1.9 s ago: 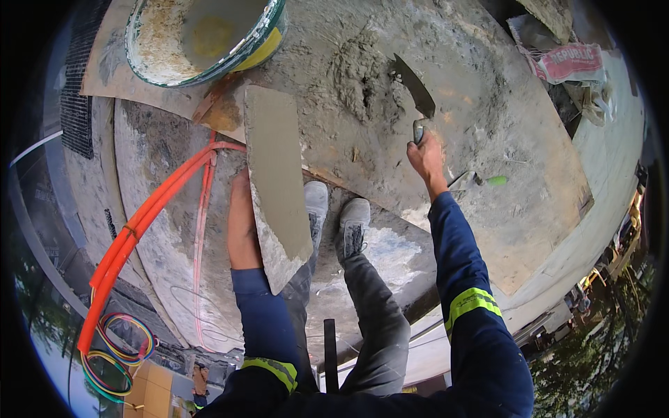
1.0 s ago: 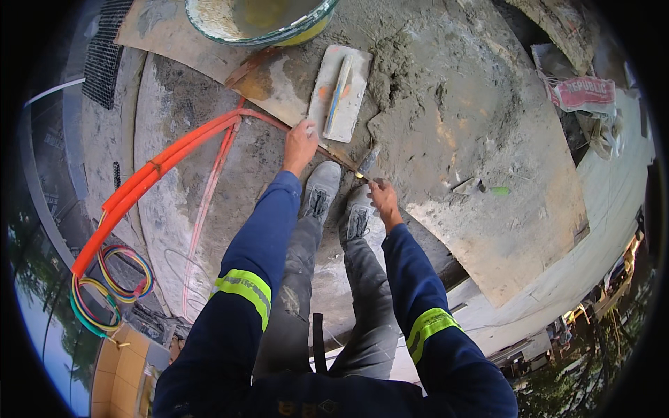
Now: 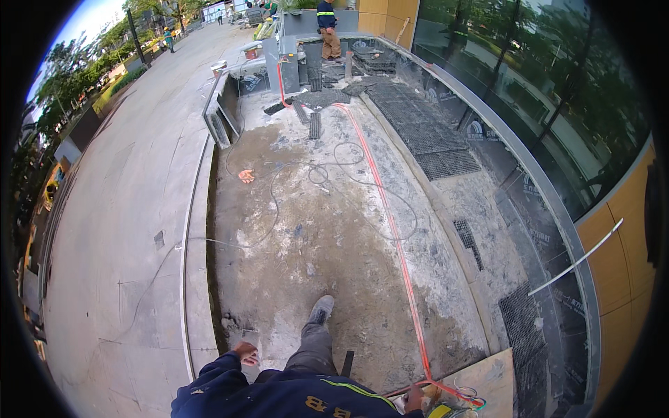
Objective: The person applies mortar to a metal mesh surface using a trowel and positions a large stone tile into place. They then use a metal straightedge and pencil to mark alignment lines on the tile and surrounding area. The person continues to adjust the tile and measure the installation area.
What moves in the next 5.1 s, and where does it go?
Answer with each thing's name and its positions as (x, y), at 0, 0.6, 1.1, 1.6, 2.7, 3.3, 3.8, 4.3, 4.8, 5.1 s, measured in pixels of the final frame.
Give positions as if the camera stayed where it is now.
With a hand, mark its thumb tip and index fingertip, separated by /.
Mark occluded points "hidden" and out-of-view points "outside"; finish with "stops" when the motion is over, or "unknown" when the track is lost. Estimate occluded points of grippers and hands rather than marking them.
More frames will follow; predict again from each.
left hand: (257, 351)/(257, 352) (260, 218)/(260, 222) (285, 173)/(284, 178) (291, 106)/(290, 110) (314, 55)/(314, 58) (323, 31)/(322, 33) (325, 31)/(325, 33) (323, 38)/(320, 41) (316, 32)/(315, 33) (315, 37)/(313, 38)
right hand: (413, 386)/(411, 389) (398, 274)/(397, 276) (375, 119)/(374, 122) (373, 109)/(372, 112) (359, 52)/(359, 53) (357, 41)/(357, 42) (354, 30)/(356, 32) (347, 30)/(348, 31) stops

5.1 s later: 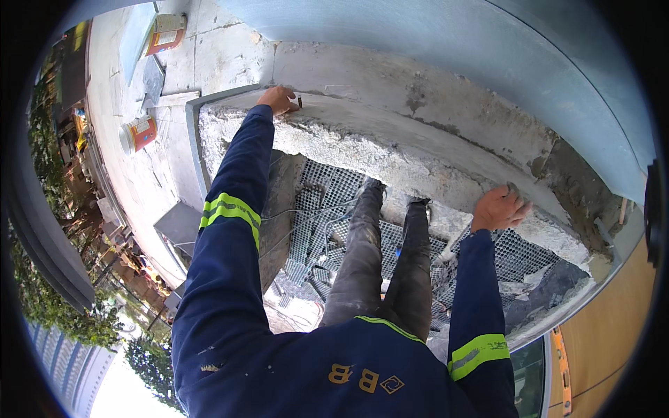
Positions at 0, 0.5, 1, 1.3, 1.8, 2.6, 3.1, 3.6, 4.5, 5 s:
left hand: (296, 108)/(292, 99) (298, 103)/(289, 96) (470, 150)/(468, 145) (485, 160)/(480, 153) (483, 159)/(476, 158) (523, 320)/(524, 304) (446, 286)/(461, 265) (269, 281)/(271, 268) (269, 289)/(271, 283) (319, 357)/(323, 352)
right hand: (506, 188)/(513, 187) (506, 188)/(510, 189) (505, 191)/(513, 189) (505, 190)/(515, 187) (555, 188)/(558, 186) (495, 264)/(496, 255) (427, 293)/(421, 274) (278, 347)/(261, 324) (187, 266)/(185, 259) (232, 321)/(232, 317)

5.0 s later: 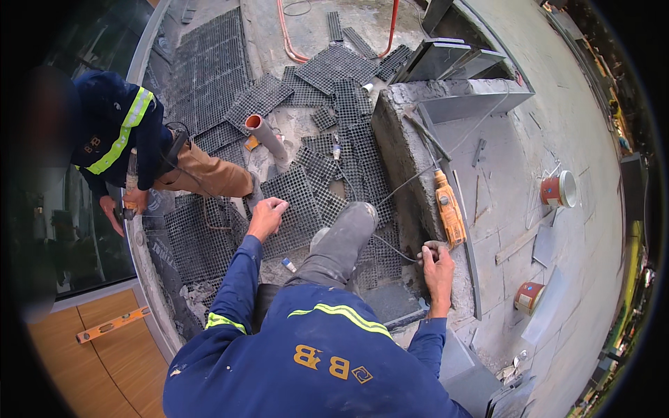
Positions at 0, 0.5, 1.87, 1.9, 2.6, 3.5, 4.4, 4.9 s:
long metal straightedge: hidden outside outside outside outside (432, 5) outside (532, 6)
left hand: (284, 204)/(285, 207) (254, 95)/(257, 109) outside outside outside outside outside outside
right hand: (426, 247)/(427, 246) (360, 69)/(361, 72) outside outside outside outside outside outside

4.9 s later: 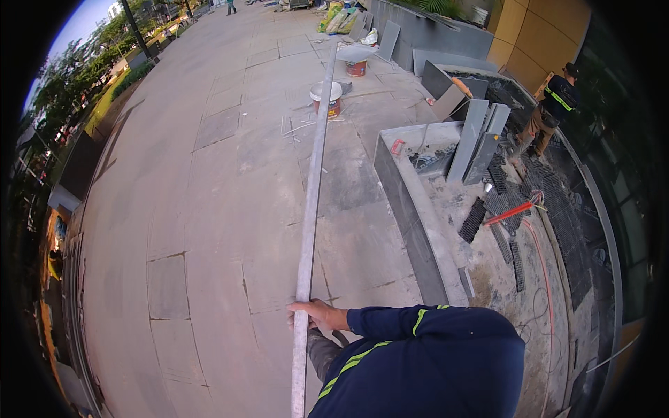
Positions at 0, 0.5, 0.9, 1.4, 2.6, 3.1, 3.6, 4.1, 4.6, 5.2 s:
long metal straightedge: (305, 272) (289, 110) (328, 54) (363, 31) (430, 21) (441, 28) (438, 34) (425, 47) (430, 52) (429, 62)
left hand: (297, 407)/(287, 404) (229, 272)/(224, 268) (255, 149)/(248, 148) (290, 92)/(284, 94) (388, 38)/(382, 40) (405, 41)/(399, 44) (412, 50)/(407, 52) (411, 55)/(406, 57) (414, 56)/(409, 59) (415, 59)/(412, 62)
right hand: (290, 305)/(290, 310) (278, 170)/(284, 176) (320, 96)/(320, 100) (362, 61)/(362, 64) (423, 39)/(423, 40) (434, 46)/(435, 48) (439, 53)/(439, 55) (436, 58)/(438, 62) stops

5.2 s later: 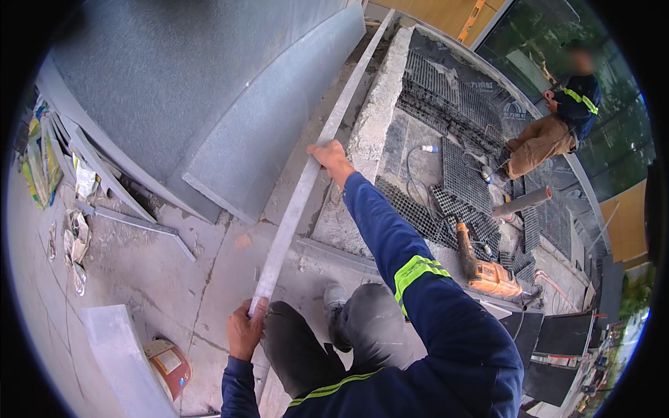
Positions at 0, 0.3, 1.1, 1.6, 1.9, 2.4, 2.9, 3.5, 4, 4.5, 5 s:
long metal straightedge: (296, 207) (300, 214) (307, 209) (310, 203) (304, 199) (303, 204) (309, 200) (307, 201) (309, 179) (310, 191) (314, 193)
left hand: (264, 301)/(262, 309) (279, 303)/(268, 293) (301, 252)/(292, 231) (301, 248)/(296, 223) (297, 251)/(296, 229) (299, 251)/(296, 230) (299, 247)/(292, 216) (303, 246)/(296, 218) (304, 239)/(305, 222) (300, 245)/(291, 213) (300, 247)/(292, 216)
right hand: (308, 148)/(321, 150) (314, 149)/(336, 146) (316, 149)/(333, 133) (315, 149)/(340, 132) (309, 155)/(327, 133) (313, 154)/(329, 136) (313, 155)/(333, 134) (303, 179)/(293, 174) outside unknown

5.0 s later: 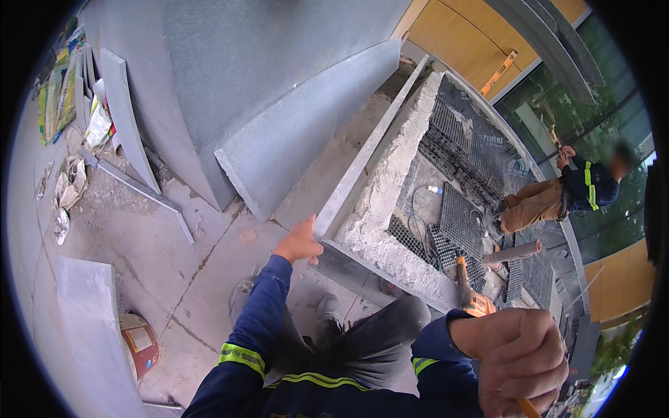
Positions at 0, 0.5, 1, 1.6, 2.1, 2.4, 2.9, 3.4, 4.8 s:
yellow pencil: (528, 408) (445, 156) (443, 171) (439, 175) (435, 175) (434, 172) (427, 174) (450, 178) (460, 174)
right hand: (505, 401)/(508, 405) (445, 177)/(441, 171) (440, 176)/(439, 175) (444, 177)/(441, 175) (442, 177)/(439, 176) (438, 176)/(437, 173) (435, 175)/(431, 179) (457, 185)/(455, 180) (459, 190)/(455, 180)

